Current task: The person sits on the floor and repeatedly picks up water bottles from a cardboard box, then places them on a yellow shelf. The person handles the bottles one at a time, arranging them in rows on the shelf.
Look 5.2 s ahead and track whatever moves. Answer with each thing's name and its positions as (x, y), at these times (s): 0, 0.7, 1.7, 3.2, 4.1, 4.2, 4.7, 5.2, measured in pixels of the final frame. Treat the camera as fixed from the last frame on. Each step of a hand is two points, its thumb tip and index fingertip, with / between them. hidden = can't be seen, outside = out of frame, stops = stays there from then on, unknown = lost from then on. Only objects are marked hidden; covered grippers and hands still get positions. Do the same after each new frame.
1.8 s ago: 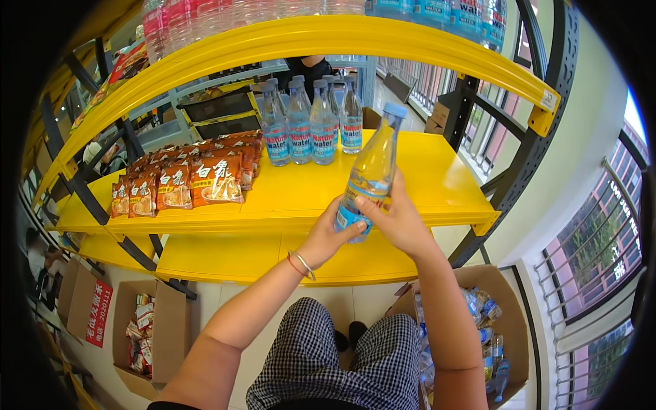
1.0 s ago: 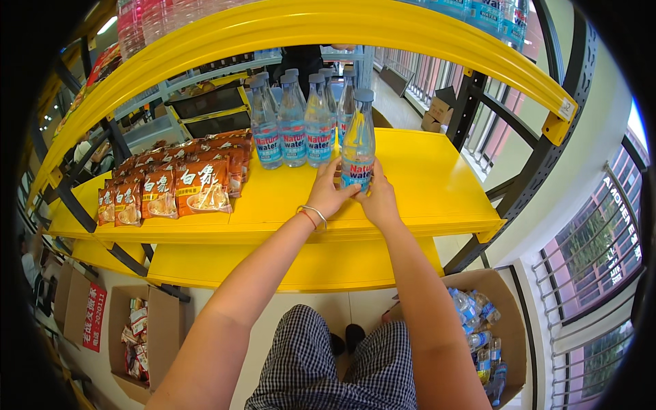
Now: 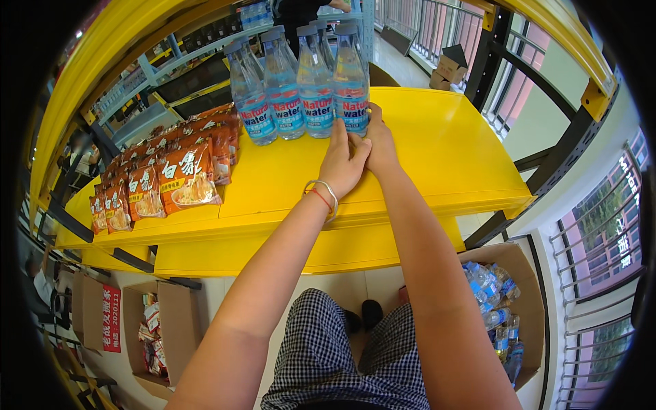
tall Natural Water bottle with blue cap: hidden hidden (517, 365) (520, 363) (498, 360) (502, 359) (502, 359) (465, 372)
left hand: (367, 142)/(337, 120) (363, 136)/(333, 121) (421, 184)/(428, 177) (494, 349)/(496, 341) (475, 362)/(466, 354) (474, 359)/(466, 355) (451, 372)/(443, 374) (400, 382)/(424, 385)
right hand: (354, 134)/(370, 106) (353, 141)/(380, 111) (439, 384)/(440, 382) (507, 377)/(501, 374) (498, 370)/(487, 369) (503, 364)/(493, 361) (510, 337)/(499, 329) (498, 318)/(482, 300)

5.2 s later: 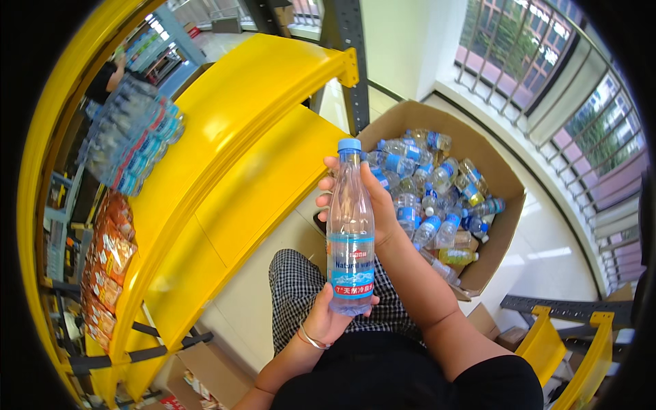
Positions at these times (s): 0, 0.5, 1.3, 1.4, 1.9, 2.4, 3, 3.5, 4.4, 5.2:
tall Natural Water bottle with blue cap: (351, 234) (297, 244) (286, 255) (287, 259) (297, 239) (275, 242) (293, 223) (266, 220) (210, 215) (134, 183)
left hand: (319, 282)/(362, 273) (294, 288)/(304, 266) (265, 294)/(334, 283) (270, 292)/(335, 289) (287, 283)/(312, 257) (262, 300)/(321, 267) (276, 273)/(295, 249) (300, 278)/(275, 245) (239, 264)/(233, 236) (154, 205)/(150, 193)
right hand: (366, 164)/(328, 161) (294, 186)/(281, 187) (306, 182)/(266, 189) (312, 186)/(267, 188) (300, 186)/(278, 177) (302, 172)/(264, 178) (291, 174)/(271, 181) (257, 186)/(250, 189) (198, 220)/(193, 174) (139, 206)/(127, 166)

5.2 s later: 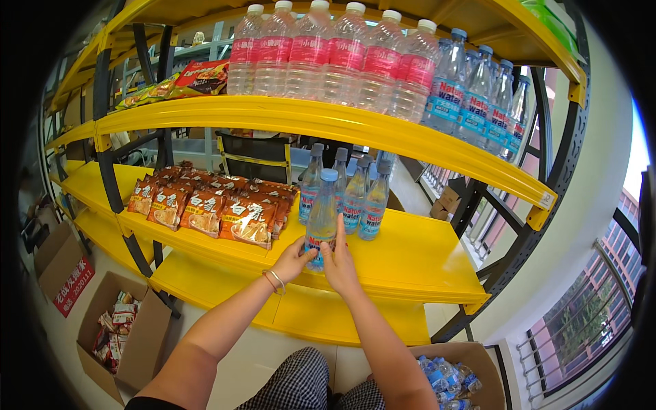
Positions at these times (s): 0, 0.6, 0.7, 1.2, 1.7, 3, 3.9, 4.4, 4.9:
tall Natural Water bottle with blue cap: (322, 222) (307, 202) (310, 202) (306, 198) (307, 197) (309, 204) stops
left hand: (317, 252)/(319, 240) (303, 236)/(297, 221) (302, 237)/(295, 221) (302, 239)/(290, 219) (303, 242)/(289, 220) (288, 220)/(278, 205) (381, 357)/(385, 353) outside outside
right hand: (322, 246)/(343, 217) (307, 244)/(321, 219) (305, 241)/(320, 217) (300, 233)/(316, 216) (299, 232)/(315, 215) (339, 323)/(339, 312) outside outside outside

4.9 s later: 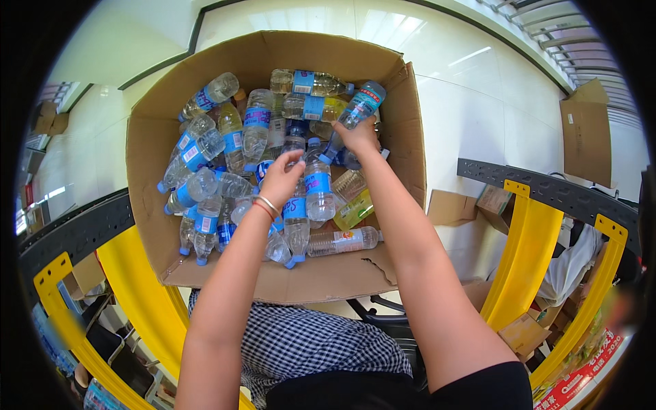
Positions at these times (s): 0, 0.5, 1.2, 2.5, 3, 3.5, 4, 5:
tall Natural Water bottle with blue cap: (355, 118) (318, 152) (299, 238) outside outside outside outside outside
left hand: (304, 162)/(302, 153) (302, 129)/(279, 131) (278, 256)/(287, 243) outside outside/(252, 409) outside/(228, 408) outside outside
right hand: (334, 127)/(376, 120) (335, 180)/(322, 138) (340, 200)/(336, 178) outside/(171, 406) (181, 407)/(173, 401) outside/(170, 407) outside outside

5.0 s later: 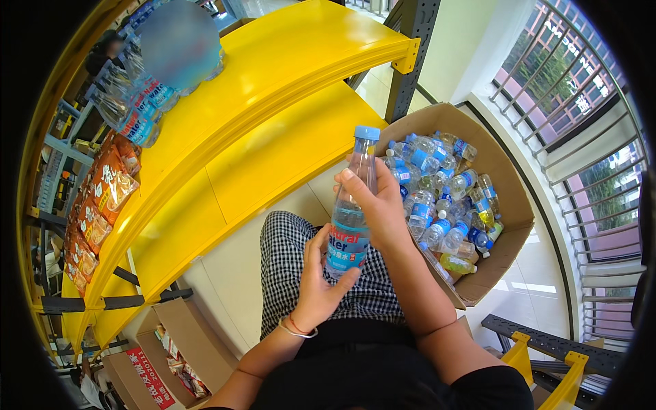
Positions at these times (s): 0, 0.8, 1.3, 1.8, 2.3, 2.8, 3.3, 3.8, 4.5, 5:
tall Natural Water bottle with blue cap: (353, 208) (354, 231) (354, 230) (341, 212) (229, 163) (137, 102) (150, 102) (143, 91) stops
left hand: (357, 269)/(329, 228) (330, 305)/(374, 266) (314, 274)/(359, 263) (308, 253)/(321, 233) (277, 224)/(273, 192) (177, 130)/(184, 111) (183, 132)/(169, 116) (171, 133)/(159, 121) (173, 137)/(158, 124) (176, 136)/(161, 124)
right hand: (348, 173)/(350, 162) (393, 185)/(328, 165) (380, 184)/(338, 155) (330, 165)/(327, 149) (234, 144)/(243, 109) (194, 142)/(192, 99) (191, 135)/(188, 106) (180, 125)/(181, 95) stops

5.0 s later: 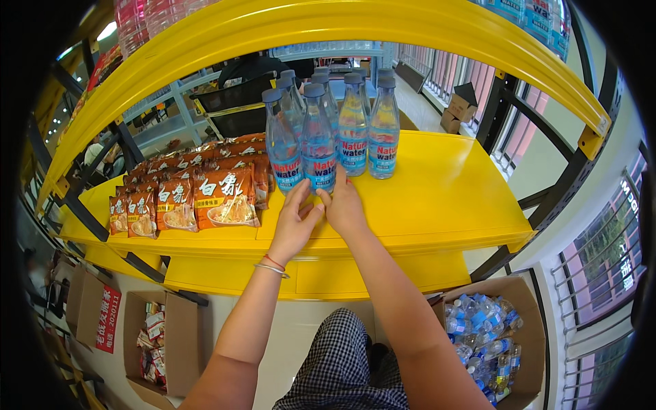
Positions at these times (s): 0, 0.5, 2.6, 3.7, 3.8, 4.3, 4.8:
short clear bottle with light blue label: hidden hidden (480, 316) (472, 332) (476, 332) (439, 364) (438, 374)
left hand: (320, 207)/(308, 181) (316, 204)/(306, 180) (450, 342)/(443, 341) (460, 354)/(461, 332) (461, 362)/(464, 338) (424, 405)/(427, 384) (410, 399)/(438, 398)
right hand: (322, 192)/(341, 165) (320, 194)/(341, 166) (463, 339)/(465, 334) (489, 325)/(495, 317) (499, 322)/(500, 314) (483, 324)/(458, 315) (483, 335)/(465, 323)

